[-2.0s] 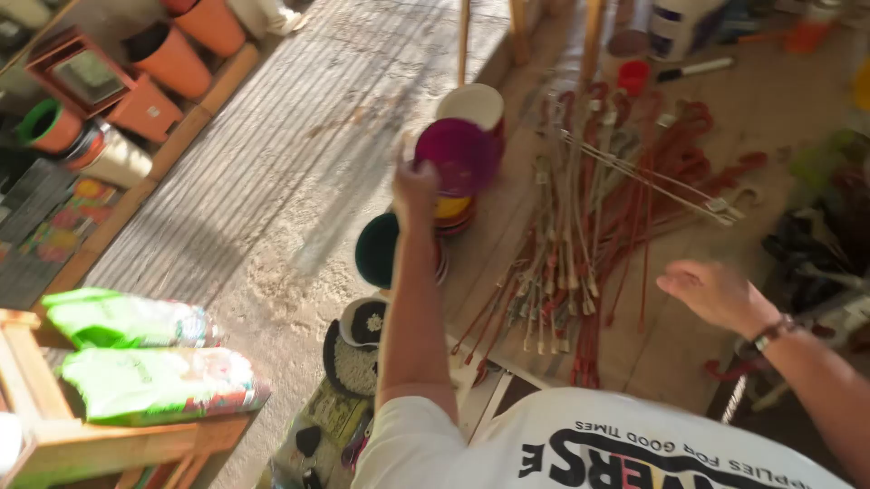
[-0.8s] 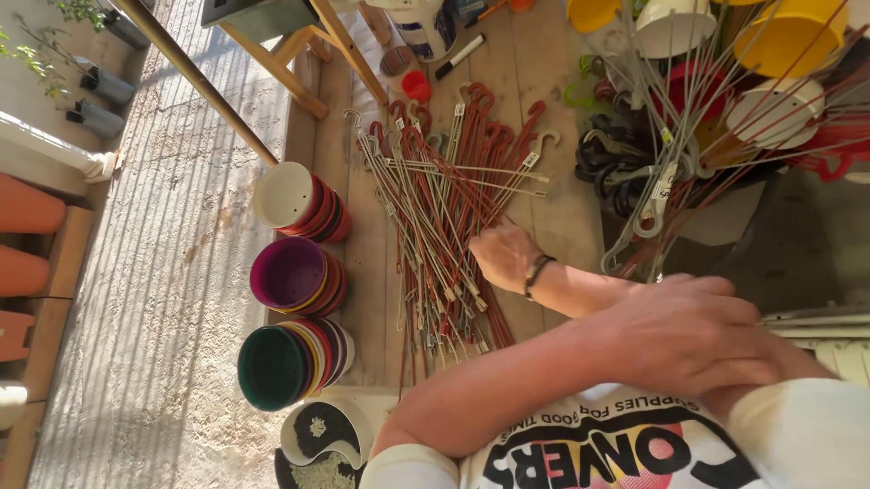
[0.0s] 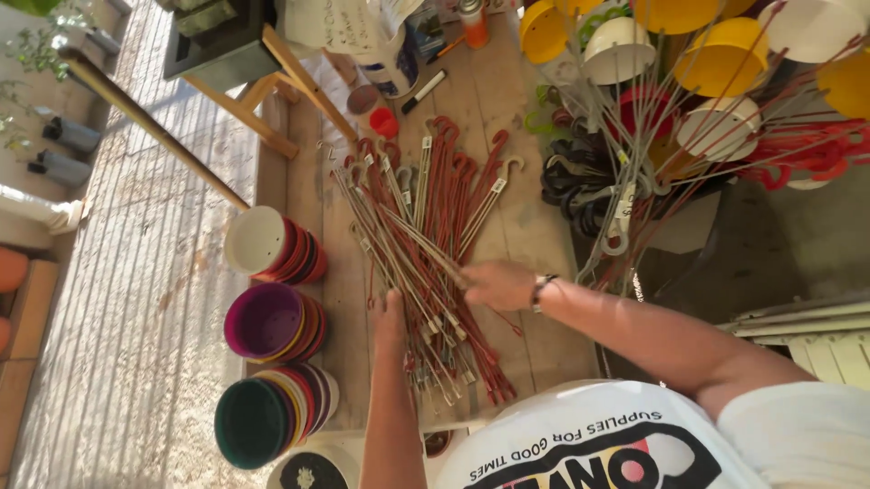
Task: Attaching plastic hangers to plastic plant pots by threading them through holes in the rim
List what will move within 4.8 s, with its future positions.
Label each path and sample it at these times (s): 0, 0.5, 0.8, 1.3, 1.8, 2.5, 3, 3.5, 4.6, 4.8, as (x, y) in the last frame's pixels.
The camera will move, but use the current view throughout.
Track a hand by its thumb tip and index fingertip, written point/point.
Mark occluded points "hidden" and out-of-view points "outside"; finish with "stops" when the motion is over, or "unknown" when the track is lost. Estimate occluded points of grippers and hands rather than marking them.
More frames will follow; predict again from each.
yellow plastic pot: (676, 11) (676, 11) (676, 11) (676, 11) outside (405, 222) (458, 236) (474, 264) stops
gray plastic hanger: (419, 240) (429, 223) (429, 223) (429, 223) (429, 223) hidden hidden hidden hidden hidden
gray plastic hanger: (639, 149) (639, 149) (639, 149) (634, 141) (580, 124) (487, 114) (471, 114) (468, 129) (460, 117) (452, 117)
left hand: (393, 287)/(380, 296) (389, 318)/(387, 310) (390, 315)/(392, 305) (422, 305)/(426, 294) (438, 269)/(436, 252) (358, 249)/(356, 207) (411, 288)/(406, 249) (423, 292)/(429, 260) (446, 301)/(415, 259) (436, 281)/(419, 259)
right hand: (467, 297)/(458, 277) (673, 144)/(674, 142) (724, 100)/(724, 103) (619, 135)/(627, 90) (582, 96)/(561, 88) (500, 119)/(475, 128) (468, 194)/(464, 203) (452, 225)/(447, 232) (464, 200)/(468, 205) (459, 210)/(462, 215)

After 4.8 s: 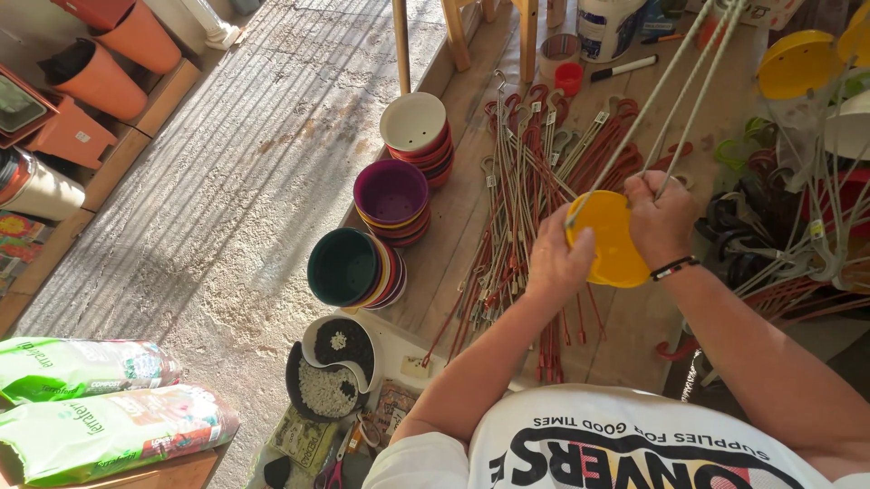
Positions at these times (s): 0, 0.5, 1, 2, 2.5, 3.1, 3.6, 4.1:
yellow plastic pot: (610, 239) (603, 240) (603, 237) (607, 315) (464, 189) (398, 184) stops
gray plastic hanger: (687, 88) (677, 89) (699, 89) (600, 126) (559, 188) stops
left hand: (596, 227)/(577, 204) (571, 238)/(576, 203) (567, 234)/(577, 204) (604, 278)/(601, 272) (420, 200)/(413, 171) (386, 185)/(367, 156) (591, 275)/(609, 266) (589, 276)/(608, 274)
right hand: (630, 183)/(629, 190) (650, 180)/(644, 192) (656, 171)/(648, 191) (595, 218)/(593, 216) (612, 268)/(623, 254) (732, 285)/(716, 287) (846, 255)/outside (825, 243)/(857, 264)

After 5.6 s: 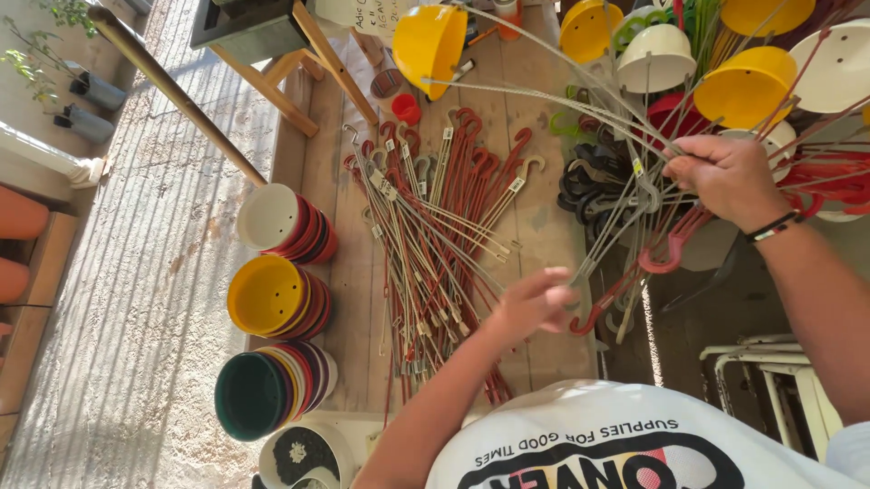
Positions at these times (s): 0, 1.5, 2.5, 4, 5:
yellow plastic pot: (430, 49) (451, 288) (479, 283) (434, 253) (492, 294)
gray plastic hanger: (605, 111) (560, 166) (533, 138) (560, 149) (554, 115)
left hand: (566, 294)/(571, 276) (429, 293)/(407, 255) (438, 308)/(422, 262) (430, 309)/(373, 276) (447, 312)/(456, 257)
right hand: (675, 162)/(665, 153) (641, 157)/(621, 148) (481, 224)/(480, 227) (469, 226)/(465, 223) (457, 228)/(461, 231)

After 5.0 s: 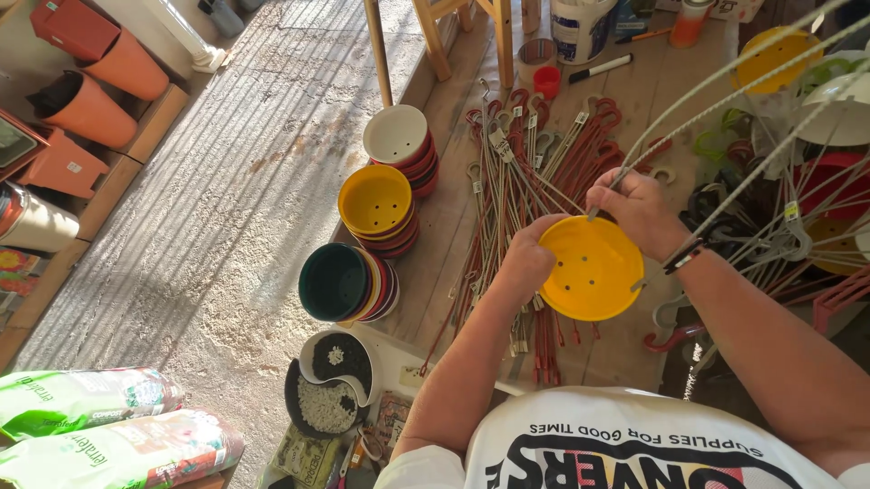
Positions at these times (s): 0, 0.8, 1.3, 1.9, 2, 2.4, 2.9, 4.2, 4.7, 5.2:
yellow plastic pot: (590, 268) (556, 232) (570, 247) (575, 244) (577, 246) (583, 275) (438, 199) (380, 192) stops
gray plastic hanger: (741, 109) (632, 91) (635, 87) (670, 88) (690, 95) (649, 103) (569, 196) stops
gray plastic hanger: hidden hidden hidden hidden hidden hidden hidden (796, 178) (811, 161) (811, 161)
left hand: (541, 268)/(571, 219) (528, 250)/(526, 202) (529, 267)/(539, 217) (536, 278)/(532, 220) (538, 277)/(532, 220) (539, 284)/(552, 237) (398, 217)/(383, 182) (586, 274)/(612, 264) (562, 269)/(591, 260) (692, 276)/(697, 247)
right hand: (587, 190)/(589, 195) (594, 221)/(597, 211) (601, 201)/(606, 199) (606, 187)/(611, 186) (607, 186)/(615, 186) (603, 195)/(606, 195) (577, 276)/(599, 262) (789, 217)/(831, 212) (817, 198)/(829, 225) (819, 196)/(822, 213)

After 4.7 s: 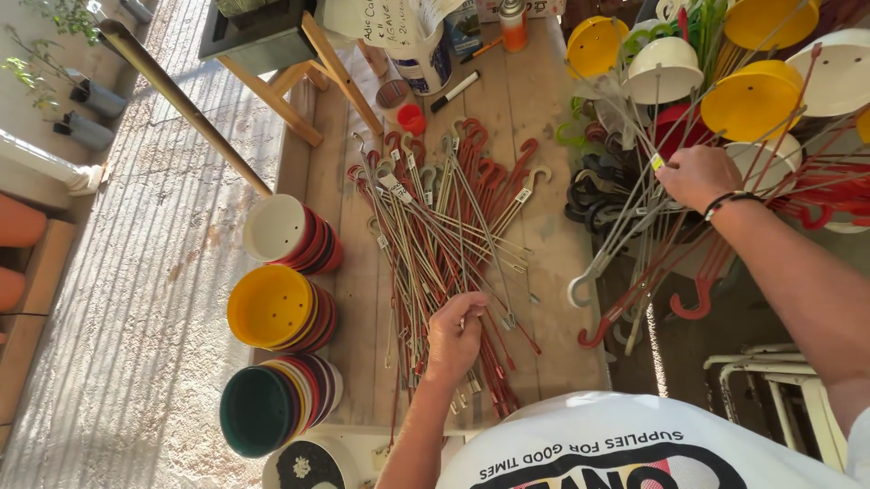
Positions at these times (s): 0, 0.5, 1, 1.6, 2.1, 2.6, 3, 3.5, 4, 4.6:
yellow plastic pot: (597, 46) (594, 57) (586, 65) (572, 47) (595, 40) (588, 41) (591, 34) (587, 33) (550, 105) (551, 69)
gray plastic hanger: (644, 139) (643, 140) (685, 109) (624, 115) (650, 81) (665, 49) (628, 103) (656, 46) (610, 195) (662, 109)
left hand: (468, 321)/(489, 304) (584, 282)/(581, 250) (495, 265)/(478, 225) (484, 270)/(481, 241) (484, 282)/(489, 260) (476, 287)/(485, 266) (486, 282)/(497, 262) (486, 284)/(498, 266) (489, 264)/(495, 240) (553, 205)/(563, 183)
right hand: (662, 169)/(679, 190) (661, 169)/(670, 181) (733, 133)/(743, 151) (667, 137)/(669, 140) (677, 115)/(670, 115) (717, 59)/(725, 82) (662, 134)/(657, 131) (704, 83)/(695, 77) (713, 243)/(687, 236) (755, 156)/(752, 149)

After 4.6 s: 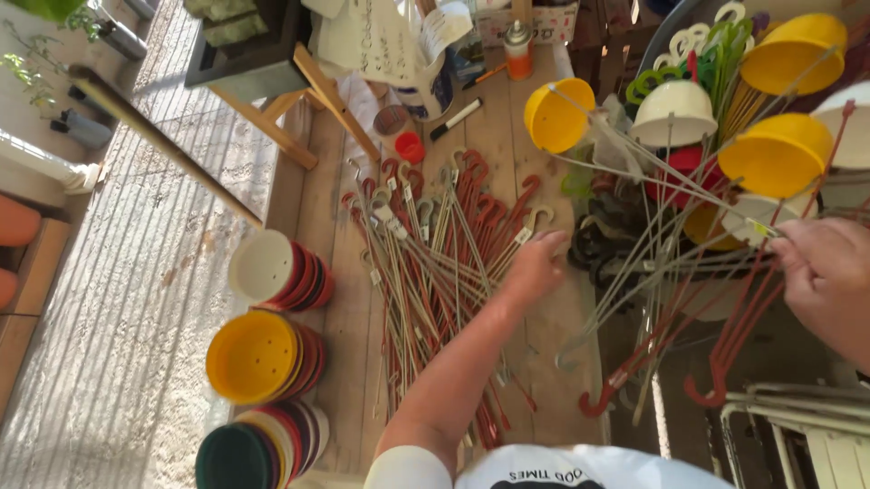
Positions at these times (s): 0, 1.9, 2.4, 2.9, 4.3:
yellow plastic pot: (559, 115) (436, 365) (435, 335) (459, 324) (471, 329)
gray plastic hanger: (680, 177) (563, 280) (462, 205) (509, 195) (496, 185)
left hand: (556, 261)/(568, 236) (406, 346)/(397, 304) (409, 361)/(398, 319) (429, 349)/(411, 312) (400, 379)/(418, 322)

